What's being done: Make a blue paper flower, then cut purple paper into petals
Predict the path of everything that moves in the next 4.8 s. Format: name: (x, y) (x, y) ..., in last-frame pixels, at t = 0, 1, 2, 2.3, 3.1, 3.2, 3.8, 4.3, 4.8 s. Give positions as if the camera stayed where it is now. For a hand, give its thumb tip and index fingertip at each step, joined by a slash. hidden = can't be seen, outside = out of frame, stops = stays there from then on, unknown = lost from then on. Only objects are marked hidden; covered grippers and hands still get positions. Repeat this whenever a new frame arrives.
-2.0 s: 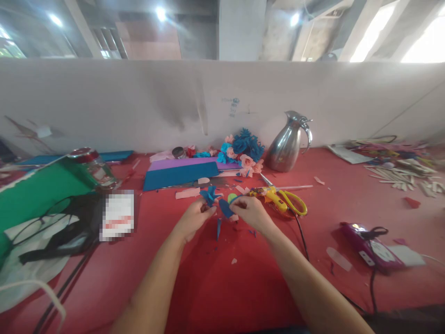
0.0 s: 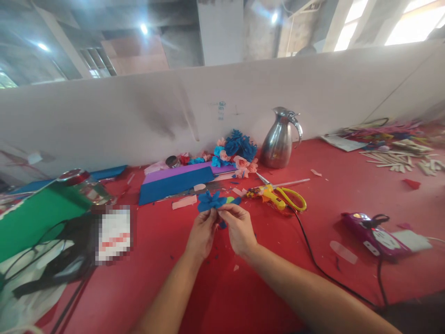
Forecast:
blue paper flower: (211, 201) (213, 209) (210, 197) (214, 197) (205, 198) (207, 198) (213, 209) (187, 196) (196, 206)
blue paper petal: (220, 201) (225, 210) hidden hidden hidden hidden hidden hidden hidden
blue paper petal: (222, 225) (222, 225) (222, 225) (222, 225) (222, 225) (222, 225) (217, 221) (213, 218) (217, 207)
left hand: (218, 208)/(221, 210) (219, 216)/(222, 216) (215, 209)/(213, 209) (217, 210)/(218, 212) (210, 208)/(208, 210) (210, 209)/(209, 212) (215, 214)/(214, 210) (192, 204)/(187, 208) (209, 207)/(203, 208)
right hand: (220, 212)/(221, 209) (218, 215)/(214, 222) (220, 211)/(214, 213) (220, 212)/(216, 216) (227, 216)/(222, 222) (227, 207)/(223, 209) (225, 201)/(224, 207) (218, 227)/(216, 219) (222, 206)/(224, 208)

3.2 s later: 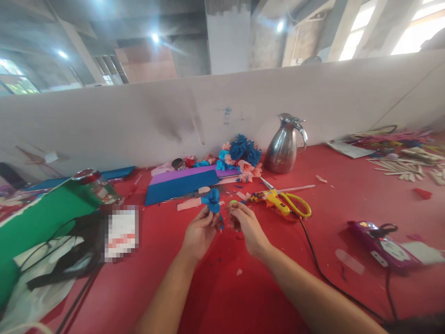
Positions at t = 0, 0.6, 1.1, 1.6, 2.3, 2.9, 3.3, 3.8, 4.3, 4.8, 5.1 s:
blue paper flower: (212, 200) (218, 211) (193, 198) (202, 208) (192, 210) (182, 201) (186, 205) (196, 209) (199, 209) stops
blue paper petal: (222, 223) (219, 222) (217, 221) (220, 209) (231, 208) (200, 209) (202, 227) (200, 237) stops
yellow hot glue gun: (275, 199) (275, 199) (275, 199) (275, 199) (275, 199) (270, 197) (268, 189) (236, 207) (228, 215) stops
left hand: (215, 211)/(214, 213) (220, 216)/(219, 212) (198, 205)/(193, 209) (214, 209)/(208, 210) (218, 211)/(216, 212) (207, 209)/(204, 209) (205, 225)/(202, 223) (204, 233)/(201, 227) stops
right hand: (231, 209)/(227, 212) (230, 204)/(229, 210) (222, 229)/(221, 221) (227, 209)/(228, 211) (234, 208)/(230, 207) (269, 199)/(272, 193) (265, 195)/(268, 196) (237, 219)/(242, 220) (231, 225)/(235, 224) stops

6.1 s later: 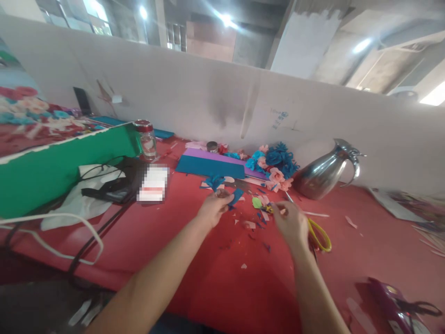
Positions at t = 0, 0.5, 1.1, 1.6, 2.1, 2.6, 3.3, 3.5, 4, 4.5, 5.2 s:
blue paper flower: (215, 182) (218, 191) (227, 187) (234, 183) (236, 182) (240, 193) (239, 191) (241, 191) (240, 188) (239, 191) (244, 199)
blue paper petal: (236, 197) (247, 200) (267, 202) (274, 194) (274, 195) (253, 209) (260, 206) (260, 205) (259, 200) (265, 199) (267, 203)
yellow hot glue gun: (273, 210) (302, 216) stops
left hand: (236, 195)/(227, 195) (244, 202)/(237, 200) unknown
right hand: (273, 207)/(273, 209) (243, 207)/(244, 212) (270, 200)/(268, 198) (274, 198)/(271, 197) (270, 203)/(268, 205) (255, 216)/(259, 219) (261, 213)/(262, 216) (261, 213)/(261, 214) (256, 205)/(257, 205) (266, 201)/(263, 201) (262, 203)/(260, 205)

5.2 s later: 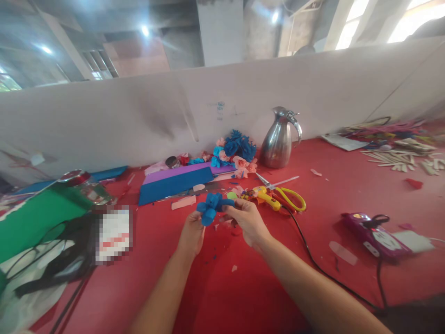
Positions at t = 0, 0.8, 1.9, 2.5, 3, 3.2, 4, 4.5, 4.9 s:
blue paper flower: (210, 208) (212, 207) (215, 208) (216, 210) (215, 211) (214, 210) (210, 197) (213, 206) (217, 209)
right hand: (222, 206)/(223, 208) (220, 208)/(220, 209) (219, 214)/(217, 218) (220, 214)/(214, 220) (217, 218)/(215, 224) (216, 218)/(217, 224) (215, 210)/(212, 214) (214, 217)/(214, 216) (215, 216)/(217, 224)

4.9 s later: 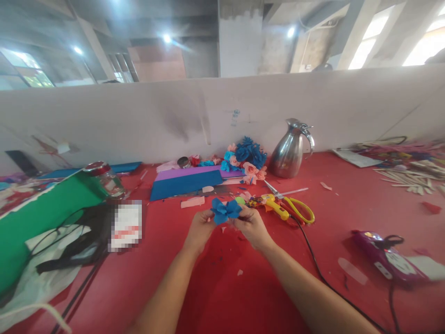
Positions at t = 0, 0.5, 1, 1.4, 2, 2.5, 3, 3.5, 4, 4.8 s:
blue paper flower: (226, 211) (228, 210) (225, 211) (228, 206) (240, 203) (227, 174) (218, 155) stops
yellow hot glue gun: (274, 205) (274, 205) (274, 205) (274, 205) (274, 205) (273, 205) (273, 204) (272, 203) (295, 191) (318, 201)
left hand: (227, 217)/(227, 216) (225, 215)/(227, 212) (224, 218)/(226, 216) (227, 216)/(228, 217) (221, 213)/(226, 210) (208, 210)/(209, 200) (190, 209)/(183, 200) (211, 214)/(214, 210) (221, 217)/(225, 217) (228, 226)/(233, 233)
right hand: (227, 217)/(228, 224) (234, 215)/(232, 223) (234, 216)/(229, 224) (230, 212)/(226, 218) (239, 214)/(234, 218) (225, 162)/(224, 165) (289, 204)/(288, 200) (273, 210)/(275, 204) (300, 198)/(300, 195) (253, 201)/(253, 201)

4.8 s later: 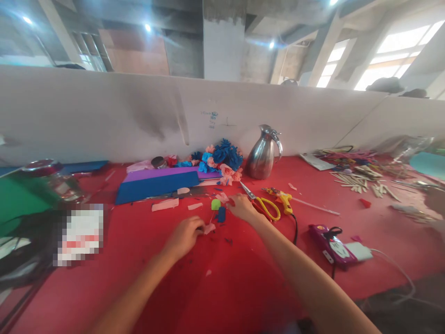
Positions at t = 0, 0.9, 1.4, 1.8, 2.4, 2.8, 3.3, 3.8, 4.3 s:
light green paper scrap: (216, 204) (221, 202) (225, 204) (220, 213) (211, 230) (225, 228) hidden hidden hidden
pink paper strip: (165, 204) (165, 204) (165, 204) (165, 204) (165, 204) (165, 204) (165, 204) (153, 212) hidden
pink and blue paper scraps: (212, 225) (213, 224) (213, 224) (199, 232) (210, 238) (224, 235) hidden hidden hidden
left hand: (200, 230)/(205, 236) (209, 213)/(211, 214) (193, 220)/(200, 209) (171, 234)/(177, 221) (205, 224)/(206, 213) (233, 232)/(228, 214) (194, 254)/(205, 241) outside (186, 227)/(194, 217)
right hand: (227, 203)/(228, 204) (225, 201)/(225, 202) (228, 207)/(225, 211) (218, 226)/(213, 218) (223, 209)/(216, 207) (230, 197)/(227, 198) (196, 205)/(192, 206) (164, 215)/(165, 213) (192, 233)/(192, 236)

